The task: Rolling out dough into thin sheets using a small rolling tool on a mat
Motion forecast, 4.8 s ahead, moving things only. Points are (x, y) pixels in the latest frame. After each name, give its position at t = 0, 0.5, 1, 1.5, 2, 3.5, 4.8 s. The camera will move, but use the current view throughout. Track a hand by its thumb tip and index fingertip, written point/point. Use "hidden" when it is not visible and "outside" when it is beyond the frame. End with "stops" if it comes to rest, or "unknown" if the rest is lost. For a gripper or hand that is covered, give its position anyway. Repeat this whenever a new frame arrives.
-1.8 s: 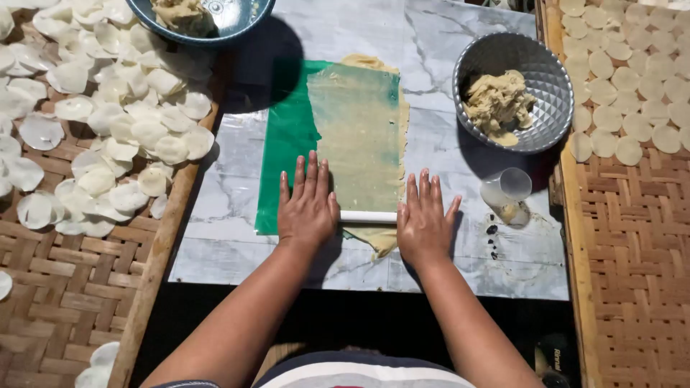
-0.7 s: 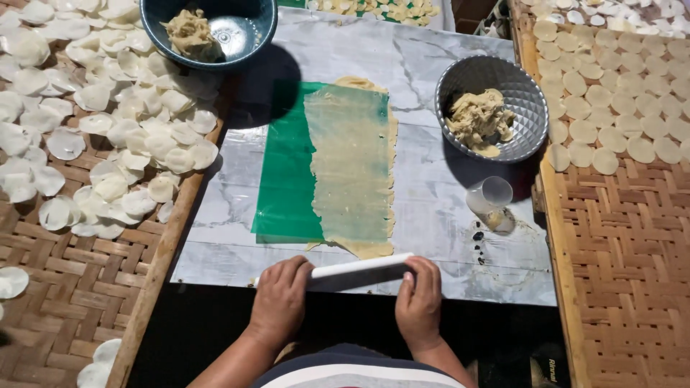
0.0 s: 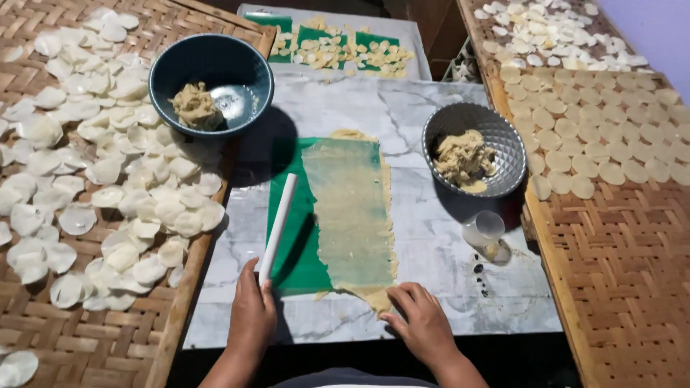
white rolling pin: (277, 231) (267, 227) (248, 242) (248, 242) (248, 242) (248, 242) (259, 233)
small lump of dough: hidden hidden hidden hidden (476, 166) hidden (315, 226)
left hand: (266, 286)/(255, 260) (256, 275)/(247, 249) (420, 204)/(415, 150) (460, 181)/(471, 145) (460, 184)/(459, 163) (387, 233)/(394, 217) (264, 242)/(254, 221)
right hand: (383, 317)/(390, 293) (499, 181)/(503, 173) (461, 178)/(483, 159) (469, 191)/(470, 176) (470, 176)/(472, 166) (410, 199)/(402, 184) (315, 229)/(324, 222)

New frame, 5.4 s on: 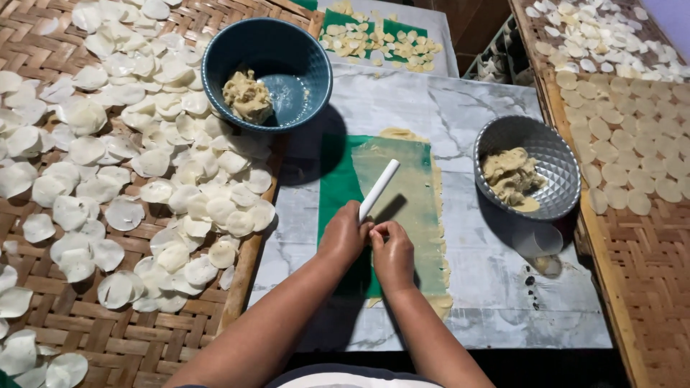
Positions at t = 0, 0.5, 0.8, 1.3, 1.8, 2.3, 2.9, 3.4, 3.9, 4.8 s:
white rolling pin: (362, 211) (340, 225) (342, 224) (342, 239) (348, 234) (361, 250) (364, 250) (363, 254) (367, 253) (358, 257)
small lump of dough: (370, 232) (364, 235) (364, 235) (360, 249) (360, 250) (358, 255) (362, 250) (362, 246) (366, 250) (360, 255)
left hand: (371, 227)/(361, 216) (354, 236)/(360, 216) (353, 224)/(347, 192) (343, 241)/(352, 230) (347, 220)/(348, 195) (334, 226)/(330, 193) (339, 225)/(331, 192) (339, 233)/(331, 200) (341, 241)/(331, 210) (331, 233)/(319, 205)
right hand: (370, 234)/(376, 234) (381, 199)/(388, 192) (381, 215)/(387, 189) (387, 227)/(396, 237) (396, 220)/(402, 240) (408, 242)/(410, 257) (394, 231)/(407, 209) (390, 245)/(407, 219) (394, 267)/(395, 251) (379, 243)/(395, 219)

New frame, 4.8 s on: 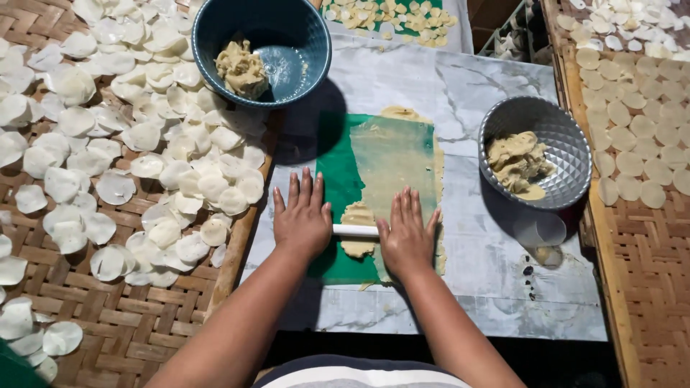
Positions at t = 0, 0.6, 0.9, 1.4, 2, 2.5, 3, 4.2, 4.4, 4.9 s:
white rolling pin: (356, 231) (361, 228) (361, 211) (355, 214) (355, 215) (354, 231) (359, 224) (357, 252) (360, 243) (359, 243)
left hand: (329, 204)/(319, 176) (340, 213)/(329, 183) (336, 191)/(331, 164) (334, 193)/(327, 161) (335, 198)/(325, 168) (336, 230)/(329, 199) (333, 199)/(323, 165) (341, 232)/(333, 202) (342, 211)/(329, 181) (339, 224)/(328, 195)
right hand: (378, 218)/(396, 195) (388, 241)/(395, 229) (381, 209)/(392, 189) (381, 207)/(399, 185) (378, 207)/(393, 184) (386, 241)/(390, 214) (383, 201)/(397, 178) (388, 241)/(399, 245) (395, 225)/(404, 195) (388, 224)/(402, 198)

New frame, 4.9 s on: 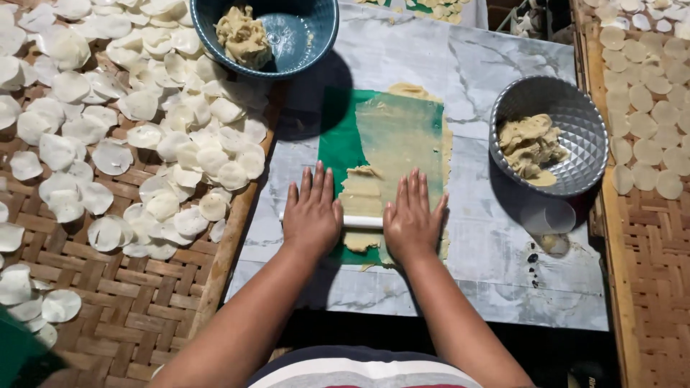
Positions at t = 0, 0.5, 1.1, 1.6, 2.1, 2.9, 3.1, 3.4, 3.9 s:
white rolling pin: (359, 221) (361, 215) (361, 230) (359, 238) stops
pile of white round crackers: (170, 145) (170, 145) (170, 145) (170, 145) (170, 145) (170, 145) (170, 145) (172, 142) (129, 131)
left hand: (339, 201)/(329, 171) (338, 191)/(330, 160) (331, 190)/(311, 159) (326, 214)/(316, 184) (306, 233)/(309, 187) (294, 232)/(288, 213) (234, 192)/(217, 174) (286, 153)/(278, 114) (216, 116)/(193, 89)
right hand: (389, 202)/(404, 177) (390, 195)/(404, 168) (396, 194)/(408, 172) (393, 214)/(405, 184) (399, 232)/(406, 201) (397, 215)/(401, 193) (397, 215)/(403, 193) (397, 218)/(404, 193) (380, 223)/(398, 192)

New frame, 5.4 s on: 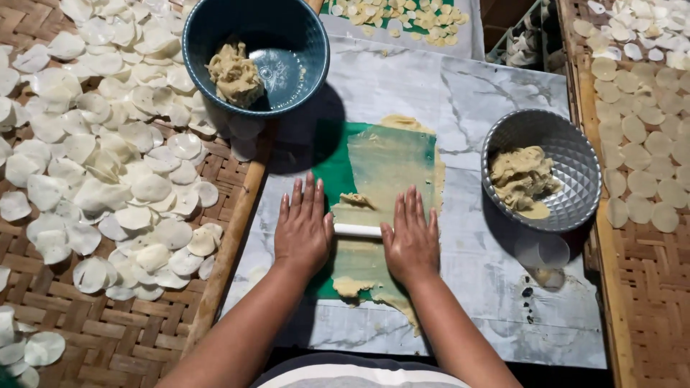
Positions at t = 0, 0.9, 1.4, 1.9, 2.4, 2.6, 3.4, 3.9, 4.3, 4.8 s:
white rolling pin: (357, 230) (363, 278) (369, 279) (364, 226) (364, 204) (363, 212) (364, 200) (366, 179) (367, 190) (368, 193)
left hand: (331, 216)/(320, 183) (326, 270)/(316, 236) (314, 279)/(310, 273) (337, 210)/(323, 179) (334, 186)/(335, 157) (333, 200)/(329, 167) (338, 201)/(341, 173) (348, 169)/(342, 149) (346, 182)/(337, 156) (342, 186)/(334, 157)
right hand: (382, 222)/(400, 195) (399, 277)/(410, 245) (413, 290)/(410, 275) (388, 239)/(390, 225) (387, 205)/(393, 178) (385, 217)/(396, 189) (395, 212)/(389, 194) (381, 181)/(388, 160) (392, 193)/(387, 180) (381, 199)/(391, 170)

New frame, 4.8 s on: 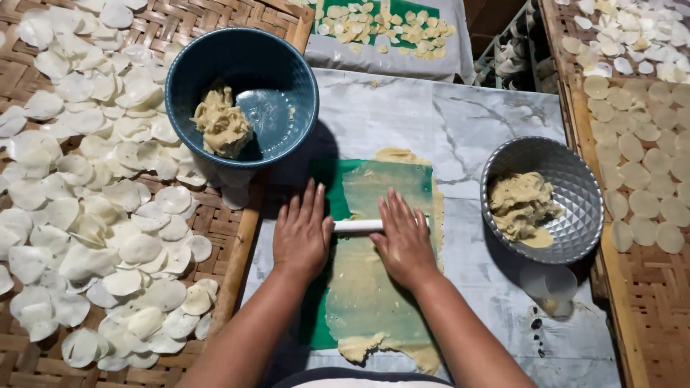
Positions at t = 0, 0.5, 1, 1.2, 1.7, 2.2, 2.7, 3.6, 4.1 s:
white rolling pin: (358, 225) (354, 207) (351, 228) (352, 232) (355, 234) (351, 216) (367, 275) (381, 339) (302, 267)
blue bowl with dough: (241, 97) (241, 97) (241, 97) (245, 90) (217, 60) (229, 89) stops
small scrap of dough: (357, 346) (357, 346) (357, 346) (357, 346) (357, 346) (357, 346) (357, 346) (354, 368) outside
left hand: (330, 219)/(321, 187) (332, 190)/(320, 178) (309, 155)/(307, 169) (279, 130)/(294, 148) (251, 99)/(269, 116) (327, 198)/(317, 173) (328, 277)/(331, 263) (340, 352)/(339, 339) (291, 336)/(292, 327)
right hand: (371, 232)/(381, 199) (370, 201)/(390, 172) (364, 236)/(392, 202) (365, 241)/(393, 207) (366, 242)/(393, 208) (366, 198)/(394, 172) (413, 288)/(405, 272) (360, 385)/(361, 366) outside/(344, 387)

